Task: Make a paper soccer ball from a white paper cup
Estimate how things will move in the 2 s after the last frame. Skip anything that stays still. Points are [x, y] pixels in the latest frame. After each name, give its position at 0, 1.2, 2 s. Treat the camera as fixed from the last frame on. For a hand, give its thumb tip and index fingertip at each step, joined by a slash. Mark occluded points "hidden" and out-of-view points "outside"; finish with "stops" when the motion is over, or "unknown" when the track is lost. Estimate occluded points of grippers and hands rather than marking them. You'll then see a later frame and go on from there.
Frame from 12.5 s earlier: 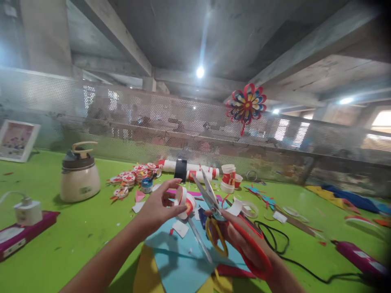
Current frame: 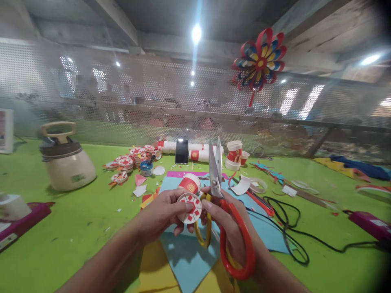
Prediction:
white paper cup base with red patches: [189, 208] [198, 201] [197, 202]
left hand: [199, 206]/[197, 207] [198, 202]/[195, 177] [207, 214]/[201, 188]
right hand: [203, 201]/[200, 200] [208, 198]/[206, 186] [206, 203]/[207, 190]

